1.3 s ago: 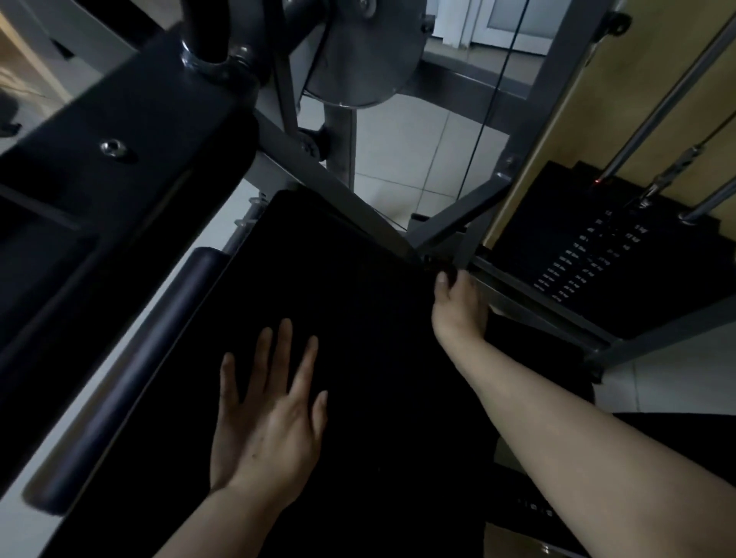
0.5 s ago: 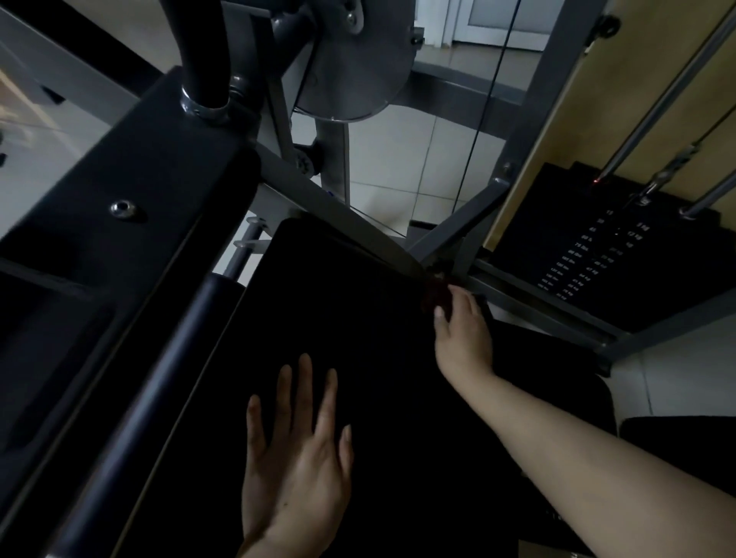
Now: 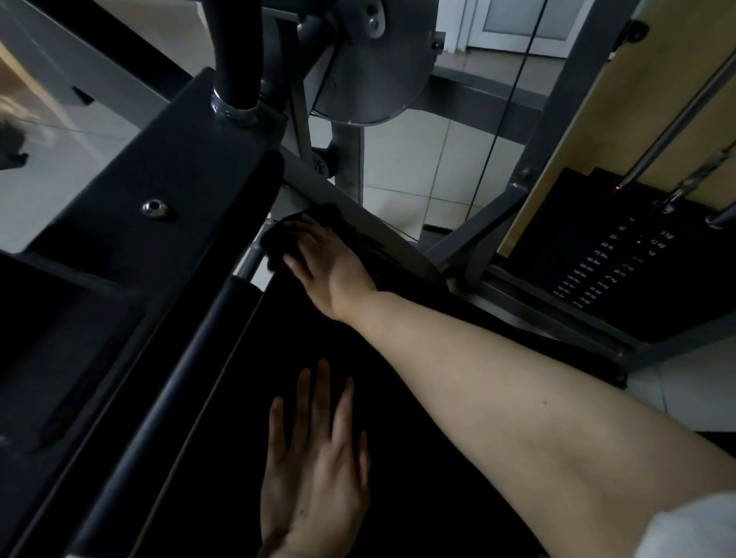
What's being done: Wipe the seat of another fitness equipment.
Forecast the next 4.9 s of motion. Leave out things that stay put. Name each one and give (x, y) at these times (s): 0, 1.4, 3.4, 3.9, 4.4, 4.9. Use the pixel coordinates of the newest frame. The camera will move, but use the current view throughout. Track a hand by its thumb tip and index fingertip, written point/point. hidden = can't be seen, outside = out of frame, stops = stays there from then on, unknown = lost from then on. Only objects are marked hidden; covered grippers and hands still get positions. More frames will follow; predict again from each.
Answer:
dark reddish-brown cloth: (293, 234) (267, 248) hidden hidden hidden (214, 358)
left hand: (355, 434)/(339, 380) (332, 229)/(293, 226) unknown
right hand: (292, 255)/(292, 238) (418, 364)/(440, 318) unknown

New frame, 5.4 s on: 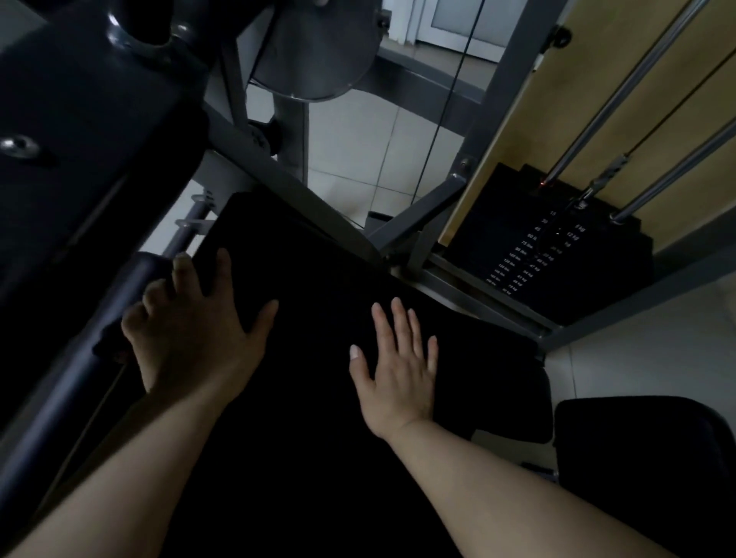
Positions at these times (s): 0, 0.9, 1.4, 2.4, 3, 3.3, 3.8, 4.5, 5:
dark reddish-brown cloth: (121, 334) (123, 340) (125, 343) hidden outside (51, 473) outside outside outside
left hand: (271, 304)/(215, 255) (206, 333)/(156, 288) (200, 307)/(164, 275) (155, 374)/(92, 352) outside (51, 506)/(46, 509) outside outside outside
right hand: (357, 346)/(378, 300) (358, 346)/(379, 302) (307, 418)/(345, 355) (305, 414)/(337, 355) (312, 409)/(342, 355) (310, 410)/(340, 355) (304, 421)/(330, 363) outside/(251, 493) outside/(246, 494)

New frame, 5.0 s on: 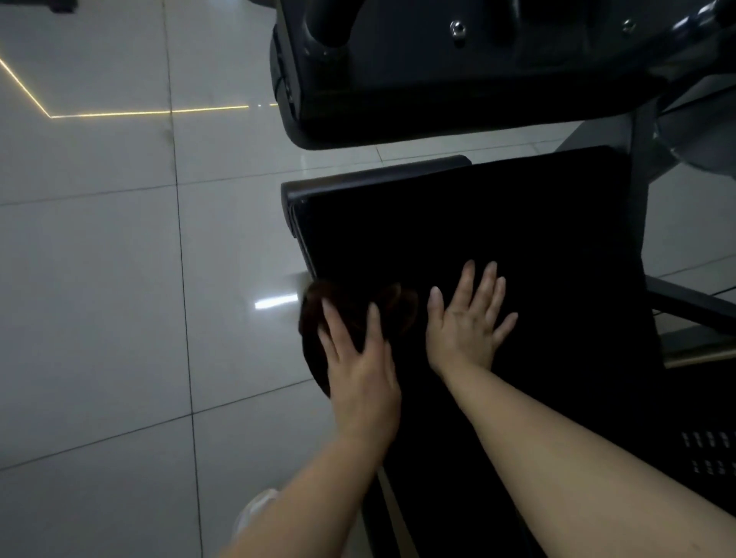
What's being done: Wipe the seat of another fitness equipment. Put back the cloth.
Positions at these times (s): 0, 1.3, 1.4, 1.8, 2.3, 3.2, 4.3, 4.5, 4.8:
dark reddish-brown cloth: (351, 316) (388, 468) (384, 468) (426, 467) (376, 464) (486, 544) outside outside hidden
left hand: (387, 341)/(376, 304) (444, 537)/(414, 460) (438, 534)/(414, 461) (418, 458)/(422, 453) (448, 362)/(472, 321) (452, 365)/(476, 320) (534, 355)/(547, 339) outside unknown
right hand: (438, 290)/(475, 263) (456, 344)/(473, 306) (454, 432)/(459, 381) (362, 509)/(406, 463) (373, 483)/(413, 433) (520, 541)/(559, 530) outside outside unknown

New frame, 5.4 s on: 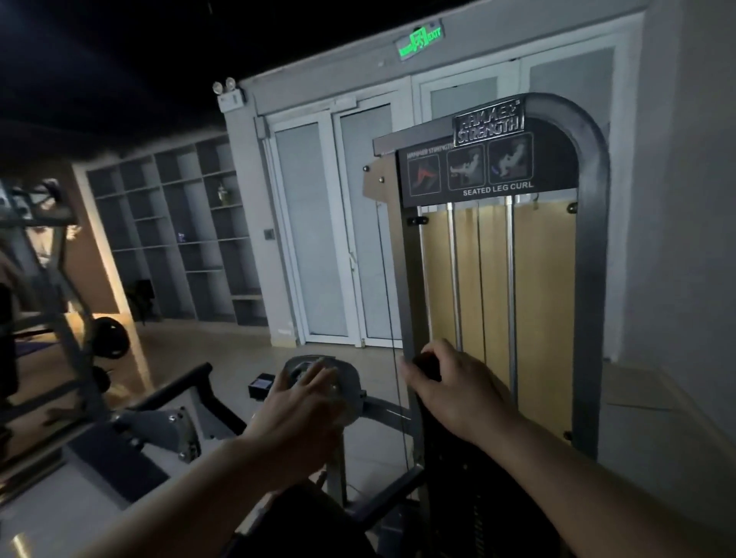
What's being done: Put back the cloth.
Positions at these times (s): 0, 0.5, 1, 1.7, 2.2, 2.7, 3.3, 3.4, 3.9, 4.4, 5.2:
dark reddish-brown cloth: (449, 449) (387, 436) (240, 476) outside hidden hidden hidden hidden hidden hidden hidden
left hand: (342, 438)/(358, 408) (268, 399)/(282, 376) (57, 473)/(98, 429) outside unknown
right hand: (395, 360)/(416, 353) (331, 329)/(343, 321) (169, 351)/(177, 347) outside unknown

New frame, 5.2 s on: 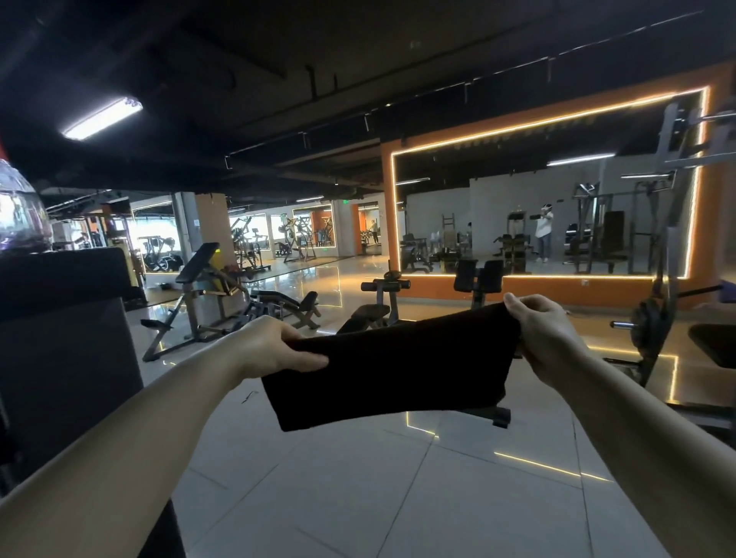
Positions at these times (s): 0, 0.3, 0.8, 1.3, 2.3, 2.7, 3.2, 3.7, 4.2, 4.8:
dark reddish-brown cloth: (397, 368) (401, 372) (427, 350) (420, 341) (380, 394) (362, 372) (381, 367) (377, 348) (360, 339) (285, 304)
left hand: (323, 354)/(319, 355) (303, 330)/(299, 336) (303, 317)/(306, 306) (298, 293)/(298, 301) (362, 326)/(375, 314) (305, 332)/(307, 328) (386, 288)/(372, 317) (351, 285)/(342, 285) (381, 345)/(373, 319) (283, 266)/(260, 253)
right hand: (504, 296)/(498, 306) (485, 343)/(479, 322) (542, 330)/(531, 330) (569, 263)/(556, 299) (418, 381)/(392, 342) (424, 330)/(414, 337) (398, 258)/(367, 311) (374, 342)/(374, 324) (362, 348)/(356, 286) (299, 292)/(301, 267)

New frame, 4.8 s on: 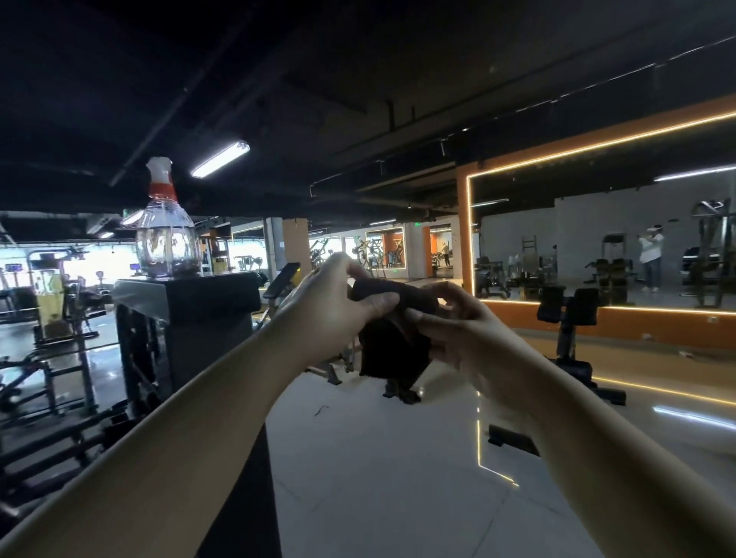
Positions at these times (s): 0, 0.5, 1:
dark reddish-brown cloth: (393, 328) (243, 227) (202, 266)
left hand: (394, 294)/(373, 281) (210, 184)/(172, 179) (178, 250)/(155, 260)
right hand: (408, 319)/(406, 294) (236, 210)/(264, 206) (194, 243)/(225, 259)

